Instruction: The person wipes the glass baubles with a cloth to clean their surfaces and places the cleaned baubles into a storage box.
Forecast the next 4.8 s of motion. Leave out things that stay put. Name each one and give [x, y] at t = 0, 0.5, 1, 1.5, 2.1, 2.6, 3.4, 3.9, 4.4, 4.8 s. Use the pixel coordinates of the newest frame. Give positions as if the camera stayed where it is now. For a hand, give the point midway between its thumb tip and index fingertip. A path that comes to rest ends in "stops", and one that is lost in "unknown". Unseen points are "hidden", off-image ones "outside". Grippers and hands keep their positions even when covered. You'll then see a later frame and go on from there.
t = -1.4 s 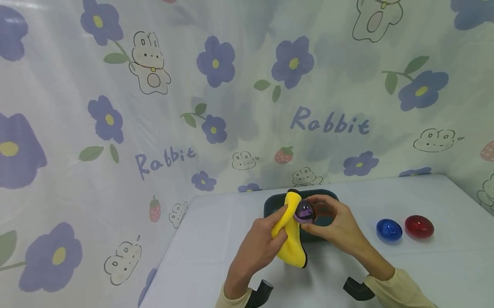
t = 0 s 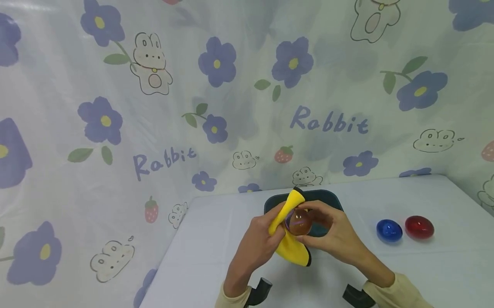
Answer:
purple glass bauble: [299, 221] [302, 215] [306, 210] [306, 215] [298, 225] [299, 220] [303, 212] [305, 213] [302, 219] [297, 225]
right hand: [291, 224] [295, 218] [298, 213] [296, 217] [290, 229] [291, 223] [297, 216] [297, 214] [294, 222] [290, 230]

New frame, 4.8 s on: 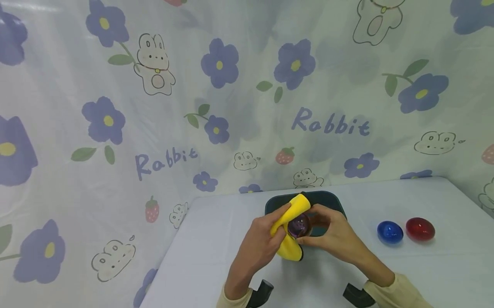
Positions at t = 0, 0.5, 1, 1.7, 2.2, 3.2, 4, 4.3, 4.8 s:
purple glass bauble: [299, 226] [299, 221] [302, 215] [307, 212] [307, 216] [300, 223] [307, 212] [307, 215] [303, 220]
right hand: [291, 230] [292, 224] [296, 219] [299, 213] [297, 219] [291, 225] [300, 215] [299, 217] [295, 223]

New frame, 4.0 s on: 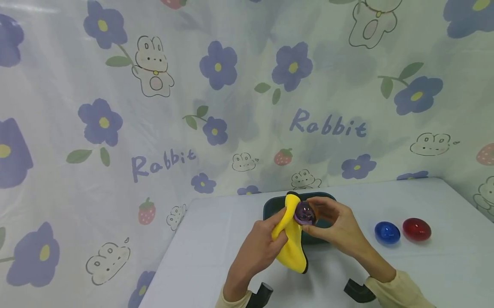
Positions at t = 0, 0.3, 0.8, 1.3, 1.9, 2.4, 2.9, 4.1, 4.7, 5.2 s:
purple glass bauble: [305, 213] [305, 215] [302, 221] [297, 227] [300, 220] [304, 213] [305, 213] [297, 228] [303, 221] [305, 215]
right hand: [298, 216] [297, 217] [293, 224] [289, 230] [293, 222] [298, 216] [298, 216] [288, 232] [294, 224] [296, 219]

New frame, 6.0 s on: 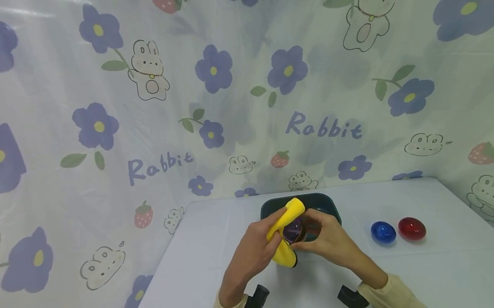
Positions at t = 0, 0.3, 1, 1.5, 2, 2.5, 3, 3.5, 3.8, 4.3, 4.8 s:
yellow cloth with black trim: [282, 233] [279, 240] [284, 247] [287, 252] [275, 253] [262, 263] [255, 273] [251, 280] stops
purple glass bauble: [293, 229] [289, 241] [301, 250] [324, 239] [325, 225] [315, 214] [312, 208] [301, 210] [293, 212] [282, 214] [279, 217]
left hand: [276, 221] [276, 224] [278, 226] [275, 232] [253, 233] [238, 245] [230, 257] [226, 265] [225, 268] stops
right hand: [284, 234] [281, 240] [284, 234] [290, 227] [296, 215] [297, 207] [292, 207] [285, 208] [280, 210] [274, 215] [271, 220]

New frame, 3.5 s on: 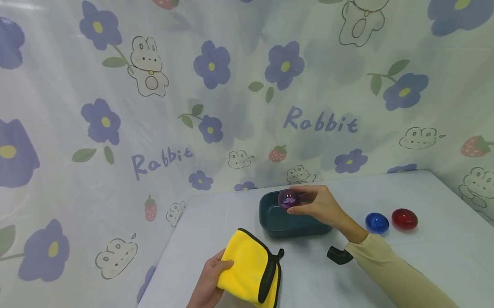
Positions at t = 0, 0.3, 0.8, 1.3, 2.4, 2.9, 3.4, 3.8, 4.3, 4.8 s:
purple glass bauble: [289, 199] [283, 202] [276, 204] [275, 209] [274, 214] [307, 213] stops
right hand: [282, 201] [278, 203] [271, 207] [269, 213] [268, 220] [275, 208] [314, 193] [364, 193] [404, 209] [402, 219]

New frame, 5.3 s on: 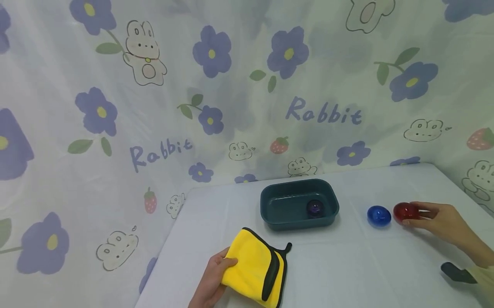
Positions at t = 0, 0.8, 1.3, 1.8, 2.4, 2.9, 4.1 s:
yellow cloth with black trim: [255, 268] [251, 254] [251, 227] [262, 205] [275, 205] [281, 203] [284, 215]
red glass bauble: [406, 213] [401, 200] [359, 188] [318, 189] [296, 196] [295, 199] [292, 200]
left hand: [231, 253] [229, 239] [230, 213] [242, 193] [264, 194] [273, 199] [276, 202]
right hand: [403, 214] [398, 199] [355, 186] [311, 188] [288, 198] stops

